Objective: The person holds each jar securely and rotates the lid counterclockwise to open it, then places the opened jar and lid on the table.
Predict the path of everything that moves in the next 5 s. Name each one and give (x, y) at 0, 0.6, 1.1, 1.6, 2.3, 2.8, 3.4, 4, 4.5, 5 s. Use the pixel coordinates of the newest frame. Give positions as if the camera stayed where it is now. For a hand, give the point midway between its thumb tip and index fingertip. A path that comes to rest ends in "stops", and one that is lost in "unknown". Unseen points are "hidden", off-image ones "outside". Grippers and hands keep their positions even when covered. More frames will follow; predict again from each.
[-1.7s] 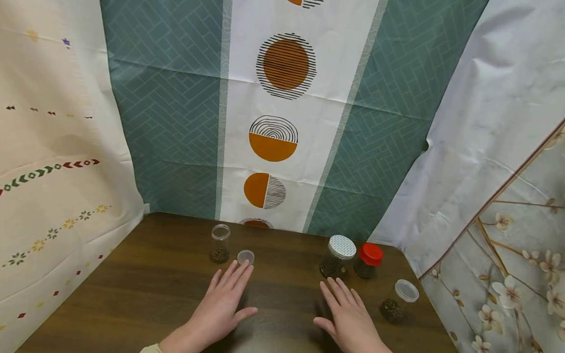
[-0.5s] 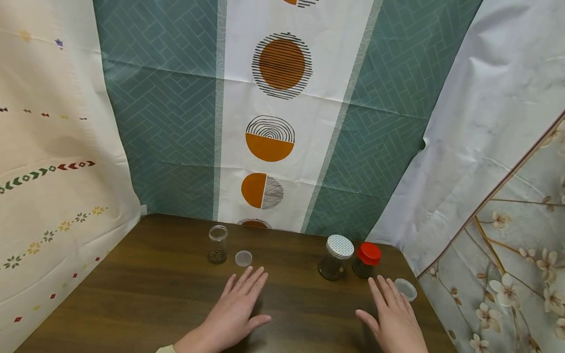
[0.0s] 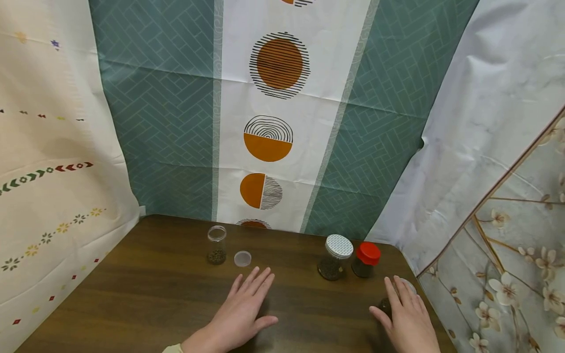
small clear jar with dark contents: (388, 305) (391, 302) (386, 302) (374, 301) (347, 297) (326, 295) (309, 296) (298, 297) (289, 297) (281, 299)
translucent round plastic lid: (410, 285) (401, 286) (397, 285) (383, 284) (354, 279) (332, 277) (313, 276) (302, 277) (293, 277) (284, 278)
right hand: (375, 294) (387, 295) (383, 296) (370, 296) (343, 294) (321, 294) (303, 294) (292, 296) (284, 296) (276, 298)

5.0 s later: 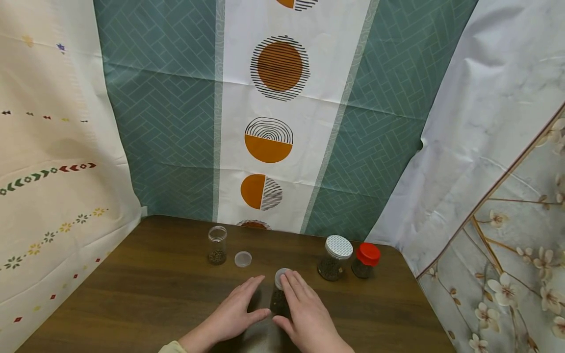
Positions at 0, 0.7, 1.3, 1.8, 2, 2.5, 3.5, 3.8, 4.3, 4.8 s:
small clear jar with dark contents: (280, 298) (267, 302) (257, 302) (257, 299) stops
translucent round plastic lid: (283, 277) (270, 280) (262, 284) (265, 282) (266, 281) (272, 282) (275, 284) stops
left hand: (265, 295) (264, 300) (263, 302) (259, 304) (259, 302) (255, 306) stops
right hand: (275, 297) (262, 301) (254, 306) (259, 302) (260, 300) (265, 299) (267, 280) (266, 281) stops

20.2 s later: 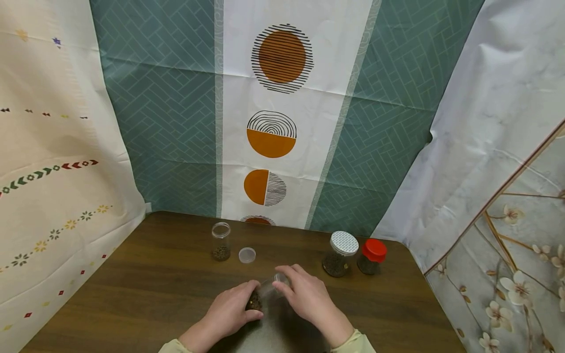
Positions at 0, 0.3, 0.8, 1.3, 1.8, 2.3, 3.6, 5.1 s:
small clear jar with dark contents: (263, 292) (263, 292) (263, 293) (264, 293) (264, 292) (264, 292) (250, 293) (225, 278)
translucent round plastic lid: (282, 280) (282, 280) (282, 282) (282, 283) (282, 283) (284, 282) (287, 285) (265, 283)
left hand: (259, 304) (260, 304) (260, 304) (260, 304) (260, 304) (259, 305) (249, 302) (224, 284)
right hand: (270, 279) (270, 281) (270, 283) (270, 285) (270, 283) (273, 280) (275, 284) (259, 283)

